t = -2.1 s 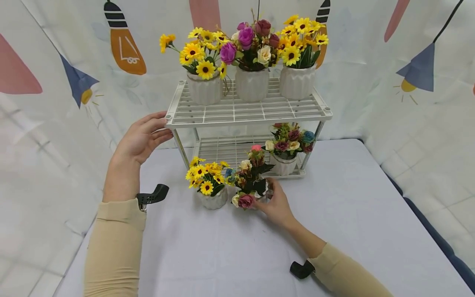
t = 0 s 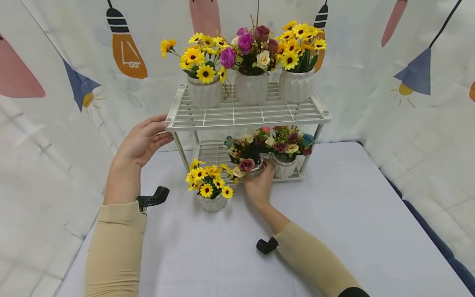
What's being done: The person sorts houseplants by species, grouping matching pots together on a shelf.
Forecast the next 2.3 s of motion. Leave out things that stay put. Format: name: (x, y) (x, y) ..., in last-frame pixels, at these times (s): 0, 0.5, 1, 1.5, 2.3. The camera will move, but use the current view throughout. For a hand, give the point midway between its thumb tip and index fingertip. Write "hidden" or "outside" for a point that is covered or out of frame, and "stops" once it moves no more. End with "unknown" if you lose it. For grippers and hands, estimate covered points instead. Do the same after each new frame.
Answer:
white pot of yellow sunflowers: (210, 187) (210, 187) (210, 187) (211, 187) (214, 177)
right hand: (246, 166) (247, 165) (229, 193) (208, 196) (201, 185)

